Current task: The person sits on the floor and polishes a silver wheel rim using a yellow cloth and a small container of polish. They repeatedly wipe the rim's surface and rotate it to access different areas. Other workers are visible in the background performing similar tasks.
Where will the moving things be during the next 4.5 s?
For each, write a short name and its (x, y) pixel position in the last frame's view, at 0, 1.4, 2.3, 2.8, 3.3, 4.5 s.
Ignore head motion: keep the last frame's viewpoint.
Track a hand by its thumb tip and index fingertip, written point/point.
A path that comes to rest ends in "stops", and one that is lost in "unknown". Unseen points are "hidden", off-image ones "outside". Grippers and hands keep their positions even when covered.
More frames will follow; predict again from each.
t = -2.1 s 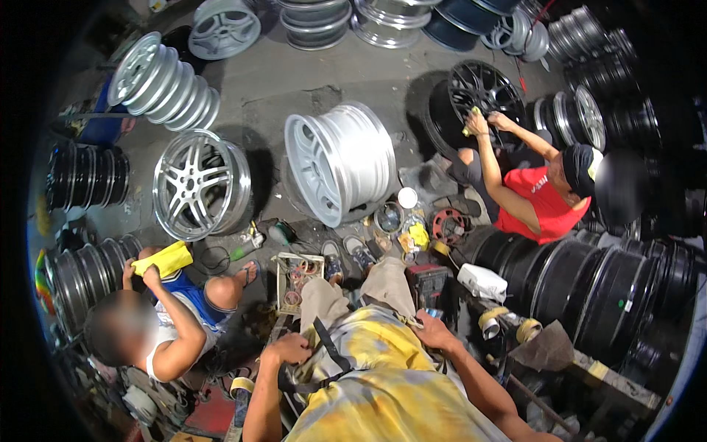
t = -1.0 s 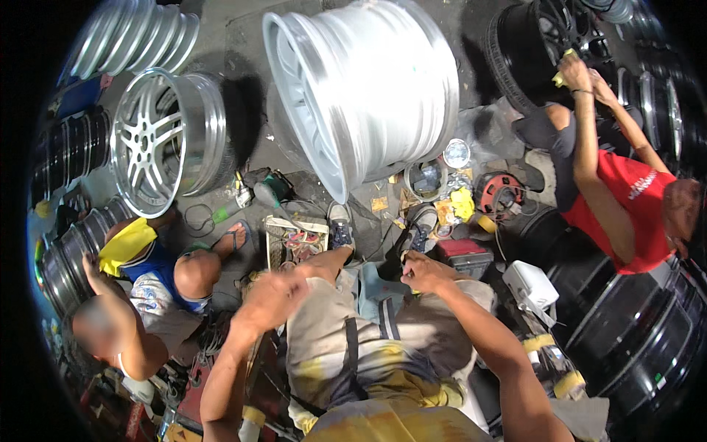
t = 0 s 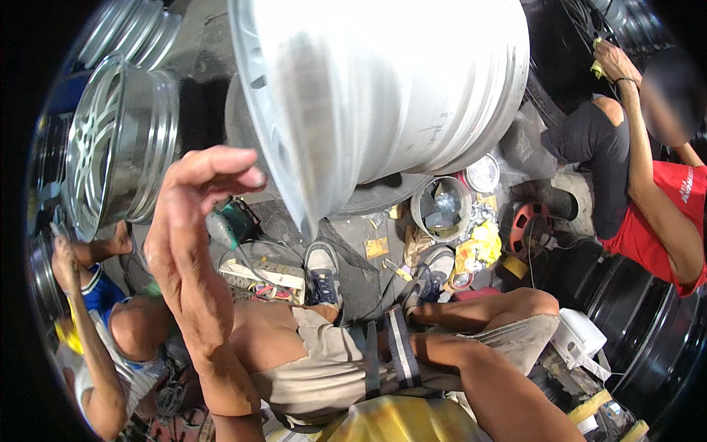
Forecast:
silver wheel rim with matte grey spokes: (376, 88) (359, 54) (366, 46) (358, 73) (359, 79) (365, 88)
left hand: (169, 188)/(238, 161) (248, 181)/(261, 159) (298, 169)/(270, 192) (273, 233)/(254, 246) (251, 219)/(256, 226) (251, 228)/(281, 203)
right hand: (379, 318)/(385, 314) (389, 200)/(396, 193) (344, 175)/(353, 171) (335, 203)/(332, 184) (354, 238)/(362, 233) (423, 208)/(431, 201)

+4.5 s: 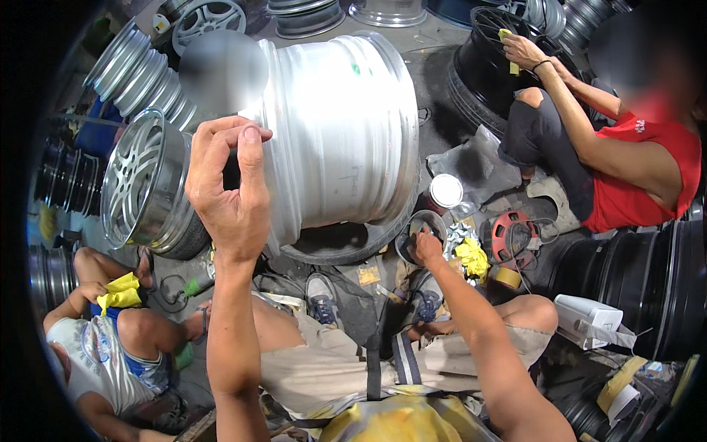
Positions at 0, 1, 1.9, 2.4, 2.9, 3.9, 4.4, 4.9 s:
silver wheel rim with matte grey spokes: (331, 135) (304, 153) (317, 151) (308, 156) (320, 151) (328, 143) (325, 142) (322, 147)
left hand: (251, 130)/(262, 138) (233, 131)/(245, 140) (233, 140)/(243, 147) (237, 142)/(246, 150) (248, 139)/(257, 148) (264, 142)/(270, 153) stops
right hand: (410, 242)/(417, 236) (416, 236)/(426, 231) (405, 240)/(424, 231) (425, 230)/(431, 223) (424, 225)/(423, 224) (424, 235)/(427, 234) (421, 228)/(424, 230) (427, 227)/(434, 227)

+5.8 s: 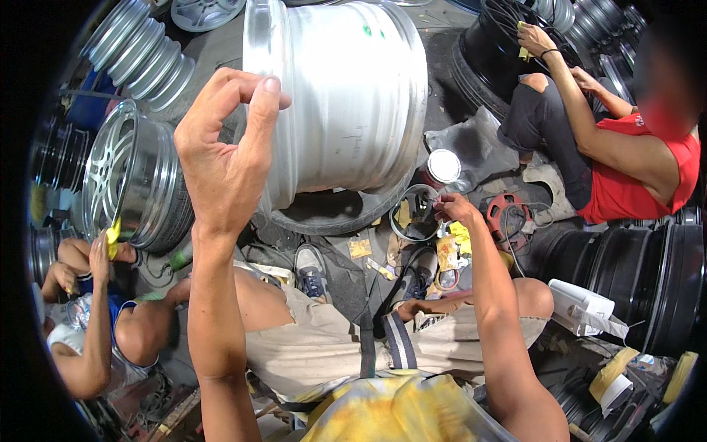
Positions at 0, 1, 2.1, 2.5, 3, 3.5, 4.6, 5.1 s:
silver wheel rim with matte grey spokes: (337, 97) (269, 138) (325, 145) (338, 103) (359, 104) (379, 131) stops
left hand: (272, 85)/(278, 101) (238, 97)/(247, 112) (245, 128)/(253, 138) (341, 95)/(321, 59) (334, 94)/(314, 70) (337, 312)/(335, 307) (371, 293)/(365, 288) (358, 257)/(350, 250)
right hand: (434, 205)/(435, 205) (425, 212)/(427, 214) (420, 210)/(424, 203) (415, 211)/(417, 213) (417, 214)/(417, 214) (400, 194)/(394, 205) (392, 202)/(402, 202) (477, 221)/(479, 217)

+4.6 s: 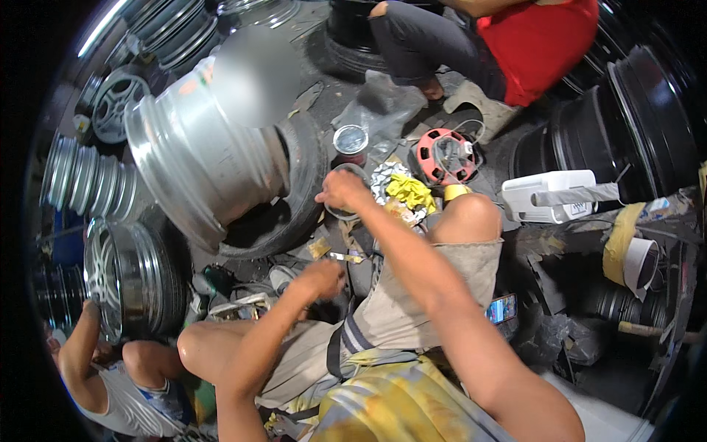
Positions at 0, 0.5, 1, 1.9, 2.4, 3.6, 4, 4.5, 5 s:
yellow cloth: (410, 192) (410, 192) (414, 178) (478, 230) (416, 154) (483, 233) (439, 201) (532, 231) (501, 275)
left hand: (340, 282)/(336, 280) (282, 248)/(278, 246) (273, 221)/(267, 218) (435, 215)/(408, 203) (338, 100)/(357, 105) (445, 244)/(452, 219) (431, 177)/(422, 173) (516, 235)/(516, 228) (481, 294)/(482, 281)
right hand: (321, 194)/(332, 190) (414, 171)/(416, 167) (420, 169)/(428, 166) (488, 200)/(492, 187) (455, 222)/(443, 214) (483, 218)/(482, 217) (490, 272)/(494, 247) (521, 282)/(520, 270) (525, 287)/(526, 286)

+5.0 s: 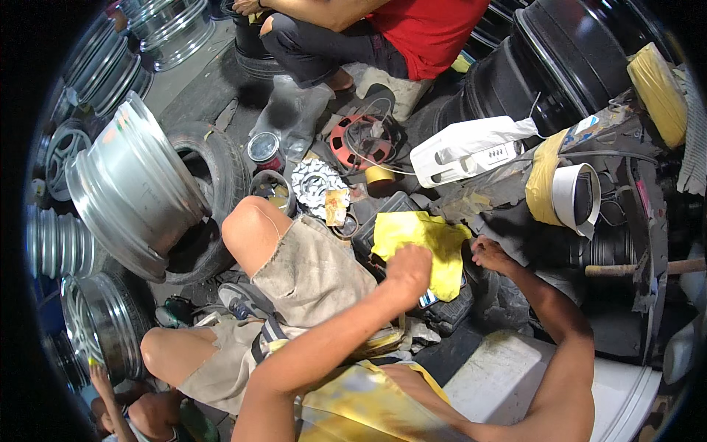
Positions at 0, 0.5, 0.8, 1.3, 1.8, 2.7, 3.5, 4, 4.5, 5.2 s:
smartphone: (428, 297) (427, 295) (440, 301) (457, 290) (431, 259) (446, 287) hidden hidden hidden hidden
small tan sandpaper piece: hidden hidden hidden hidden hidden hidden hidden (279, 257) (277, 264) (195, 196)
left hand: (415, 270)/(414, 256) (421, 297)/(420, 298) (424, 303)/(426, 309) (439, 301)/(437, 300) (423, 276)/(413, 270) (339, 346)/(342, 345) (282, 355)/(275, 343) (101, 309)/(107, 295) (142, 311)/(134, 290) (169, 209)/(169, 204)
right hand: (473, 252)/(474, 250) (466, 263)/(468, 261) (468, 274)/(469, 274) (478, 267)/(479, 267) (452, 249)/(451, 237) (435, 268)/(436, 264) (283, 220)/(280, 217) (270, 244)/(275, 248) (269, 257)/(274, 261) (213, 195)/(215, 191)

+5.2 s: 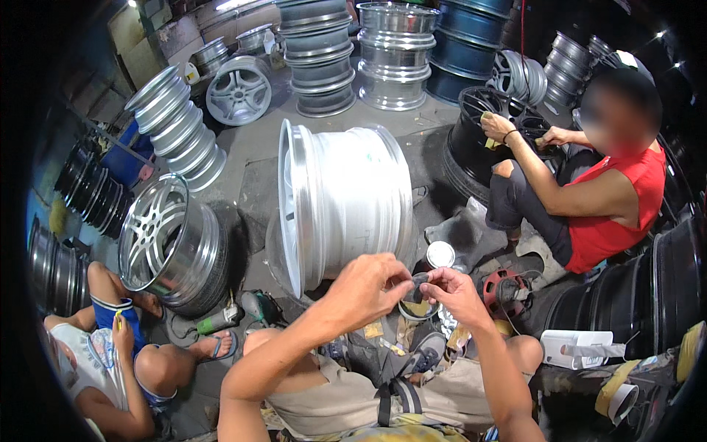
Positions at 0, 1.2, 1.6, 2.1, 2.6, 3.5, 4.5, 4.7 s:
small tan sandpaper piece: (419, 283) (397, 278) (426, 263) (423, 298) stops
left hand: (407, 284)/(404, 277) (385, 267)/(386, 269) (351, 237)/(357, 241) (321, 225)/(325, 227) (318, 226)/(323, 229) (258, 425)/(257, 428) outside outside
right hand: (424, 287)/(424, 284) (406, 291)/(414, 271) (424, 278)/(433, 275) (422, 297)/(425, 297) (423, 297)/(425, 299) (425, 307)/(432, 306) (428, 306)/(436, 308) (427, 307)/(438, 308)

